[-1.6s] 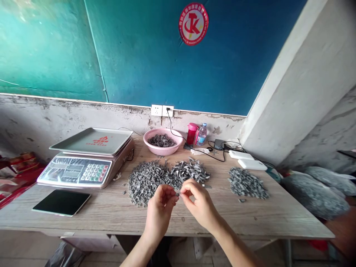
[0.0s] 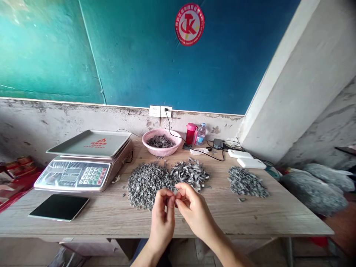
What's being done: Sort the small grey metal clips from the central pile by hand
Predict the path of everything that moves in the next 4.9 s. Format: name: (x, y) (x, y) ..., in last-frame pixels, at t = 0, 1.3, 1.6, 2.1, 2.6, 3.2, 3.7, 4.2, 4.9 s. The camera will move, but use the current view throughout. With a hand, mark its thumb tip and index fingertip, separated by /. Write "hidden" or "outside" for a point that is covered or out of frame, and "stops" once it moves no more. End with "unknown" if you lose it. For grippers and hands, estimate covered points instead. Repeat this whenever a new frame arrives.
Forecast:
small grey clip with strip: (175, 196) (176, 201) (175, 201) (179, 203) (209, 195) hidden hidden hidden hidden
short grey strip: hidden hidden hidden hidden hidden hidden (194, 183) (182, 197) (180, 199)
left hand: (171, 198)/(173, 197) (174, 203)/(176, 200) (174, 205)/(175, 201) (176, 206)/(181, 202) (179, 208)/(181, 208) (172, 197)/(174, 198) (174, 198)/(177, 199) (174, 191)/(174, 187) (178, 193)/(177, 195)
right hand: (178, 199)/(174, 188) (179, 200)/(179, 192) (179, 198)/(180, 191) (178, 200)/(180, 195) (213, 193)/(211, 193) (192, 185)/(190, 187) (194, 180)/(196, 180) (182, 189)/(181, 184) (177, 191)/(179, 191)

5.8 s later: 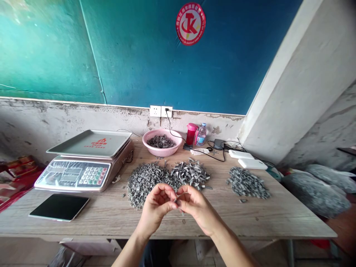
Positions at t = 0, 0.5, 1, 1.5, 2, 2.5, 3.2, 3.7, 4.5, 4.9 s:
short grey strip: (178, 202) (177, 209) (176, 202) (179, 202) (180, 206) (179, 201) (176, 202) (180, 202) stops
left hand: (177, 204)/(171, 193) (177, 211)/(172, 190) (179, 208)/(176, 197) (178, 206)/(180, 200) (183, 210)/(183, 205) (178, 199)/(180, 200) (172, 204)/(170, 204) (179, 205)/(179, 204) (177, 202)/(174, 195) (176, 206)/(176, 198)
right hand: (176, 201)/(178, 195) (176, 205)/(177, 200) (176, 199)/(178, 199) (183, 202)/(181, 201) (184, 204)/(188, 203) (177, 203)/(183, 199) (182, 198)/(180, 202) (180, 201)/(181, 199) (187, 200)/(183, 202) (188, 205)/(177, 198)

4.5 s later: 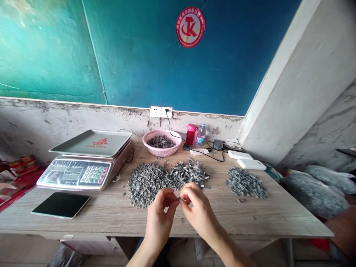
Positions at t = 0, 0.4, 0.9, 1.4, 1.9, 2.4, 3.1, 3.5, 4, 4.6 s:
short grey strip: (180, 199) (178, 200) (179, 198) (180, 205) (179, 201) (178, 204) (175, 201) (178, 210) (180, 206) (187, 207)
left hand: (176, 200)/(173, 194) (175, 203)/(175, 196) (175, 205)/(178, 193) (177, 206)/(175, 206) (175, 202)/(178, 202) (180, 207)/(182, 202) (175, 205)/(174, 202) (176, 210)/(179, 211) (180, 206)/(181, 207) (187, 208)/(187, 210)
right hand: (186, 198)/(182, 200) (186, 203)/(176, 196) (185, 205)/(178, 194) (181, 206)/(178, 193) (182, 202)/(178, 190) (182, 201)/(180, 191) (179, 199)/(178, 195) (179, 206)/(180, 205) (182, 204)/(182, 205) (188, 206)/(188, 208)

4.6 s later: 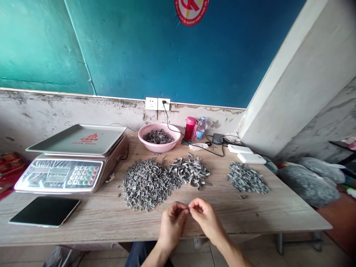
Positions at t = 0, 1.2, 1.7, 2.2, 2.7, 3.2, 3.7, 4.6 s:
short grey strip: hidden (196, 177) (190, 183) (178, 190) (167, 202) (172, 202) (166, 206) hidden
small grey clip: hidden hidden hidden (165, 183) (163, 192) (167, 197) hidden hidden
left hand: (188, 210)/(188, 211) (168, 196)/(168, 195) (171, 194)/(171, 196) (165, 181)/(164, 185) (161, 190)/(162, 190) (165, 198)/(163, 189) (167, 200)/(166, 187) (159, 202)/(163, 200)
right hand: (189, 207)/(190, 209) (196, 173)/(198, 174) (191, 180)/(192, 181) (177, 186)/(178, 187) (164, 197)/(169, 198) (168, 201)/(173, 192) (169, 200)/(170, 199) (184, 208)/(181, 205)

